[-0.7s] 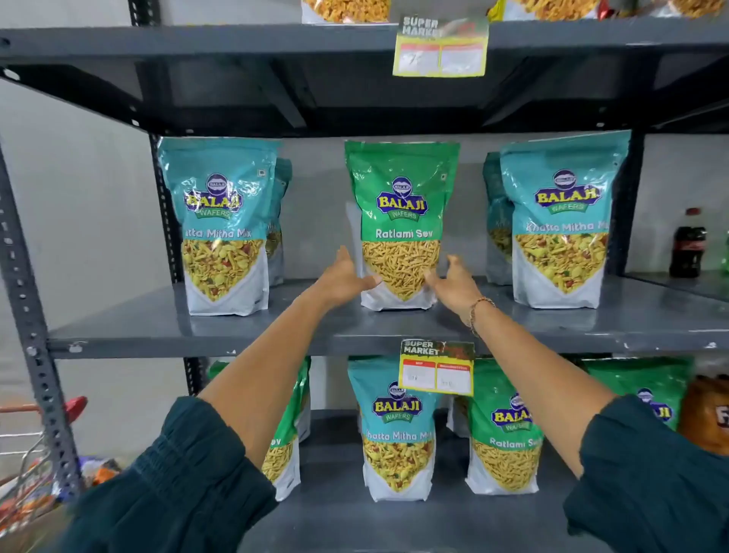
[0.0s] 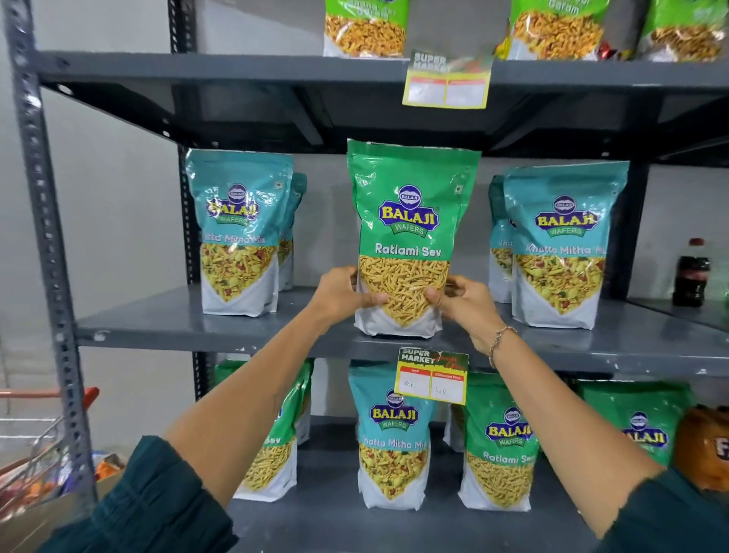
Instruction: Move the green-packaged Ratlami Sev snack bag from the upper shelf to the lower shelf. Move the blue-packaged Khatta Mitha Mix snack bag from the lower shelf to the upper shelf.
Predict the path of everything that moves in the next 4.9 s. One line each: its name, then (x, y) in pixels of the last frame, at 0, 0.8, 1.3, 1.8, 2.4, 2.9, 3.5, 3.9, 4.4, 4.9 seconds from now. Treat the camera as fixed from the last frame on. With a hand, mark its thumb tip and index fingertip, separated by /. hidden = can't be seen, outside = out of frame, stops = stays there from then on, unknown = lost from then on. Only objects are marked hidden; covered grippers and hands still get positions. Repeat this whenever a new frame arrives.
green Balaji Ratlami Sev bag: (407, 239) (362, 411) (328, 475) (311, 453) stops
blue Balaji Khatta Mitha Mix bag: (394, 434) (394, 434) (394, 434) (394, 434) (394, 434) (394, 434) (397, 419) (411, 433) (467, 469) (486, 469)
left hand: (390, 300)/(377, 284) (330, 520)/(316, 459) outside/(281, 528) (295, 520)/(278, 480) (287, 533)/(273, 541) (400, 503)/(358, 468) (374, 493)/(356, 465) (386, 498)/(380, 470) (423, 525)/(418, 496) (427, 532)/(415, 487)
right hand: (422, 292)/(431, 281) (381, 504)/(397, 468) outside/(357, 514) (327, 515)/(339, 487) (361, 510)/(368, 492) (420, 493)/(435, 487) (401, 487)/(419, 474) (411, 502)/(439, 489) (459, 545)/(493, 544) outside/(507, 523)

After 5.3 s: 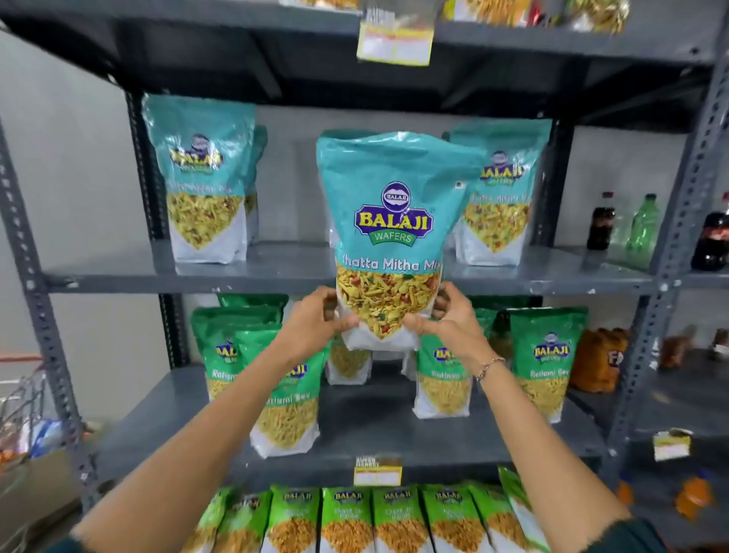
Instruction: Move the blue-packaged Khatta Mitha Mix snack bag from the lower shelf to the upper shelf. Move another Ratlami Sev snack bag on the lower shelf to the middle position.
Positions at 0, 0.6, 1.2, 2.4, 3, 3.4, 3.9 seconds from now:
green Balaji Ratlami Sev bag: (286, 393) (286, 393) (286, 393) (286, 393) (286, 393) (293, 375) (351, 357)
blue Balaji Khatta Mitha Mix bag: (391, 239) (374, 173) (366, 191) (362, 191) hidden hidden hidden
left hand: (360, 319)/(344, 302) (348, 232)/(338, 221) (344, 241)/(331, 231) (325, 251)/(331, 257) (258, 438)/(232, 416) (287, 429)/(264, 415) (344, 407)/(327, 394)
right hand: (402, 321)/(418, 295) (378, 235)/(391, 218) (375, 240)/(384, 226) (368, 257)/(366, 256) (321, 428)/(326, 419) (311, 431)/(318, 411) (368, 407)/(372, 392)

